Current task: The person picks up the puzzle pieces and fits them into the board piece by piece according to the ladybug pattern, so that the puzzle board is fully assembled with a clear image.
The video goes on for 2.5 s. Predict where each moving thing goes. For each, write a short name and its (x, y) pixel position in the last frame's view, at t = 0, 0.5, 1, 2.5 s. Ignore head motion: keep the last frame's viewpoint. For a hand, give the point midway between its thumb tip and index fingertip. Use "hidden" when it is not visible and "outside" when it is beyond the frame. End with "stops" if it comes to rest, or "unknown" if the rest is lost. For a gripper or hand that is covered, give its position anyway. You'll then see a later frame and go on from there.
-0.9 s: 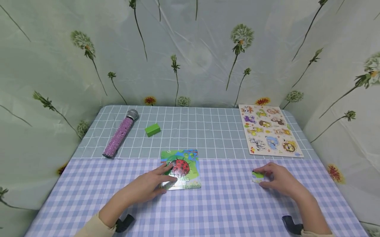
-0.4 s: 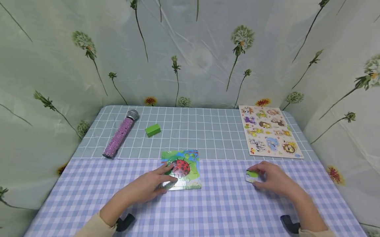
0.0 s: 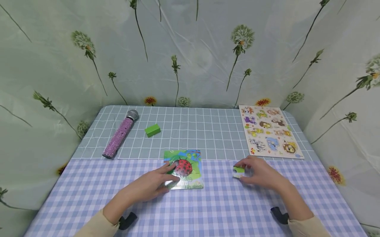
small green puzzle piece: (239, 172) (219, 174) (204, 179) (198, 178)
right hand: (236, 175) (218, 177) (203, 182) (196, 181)

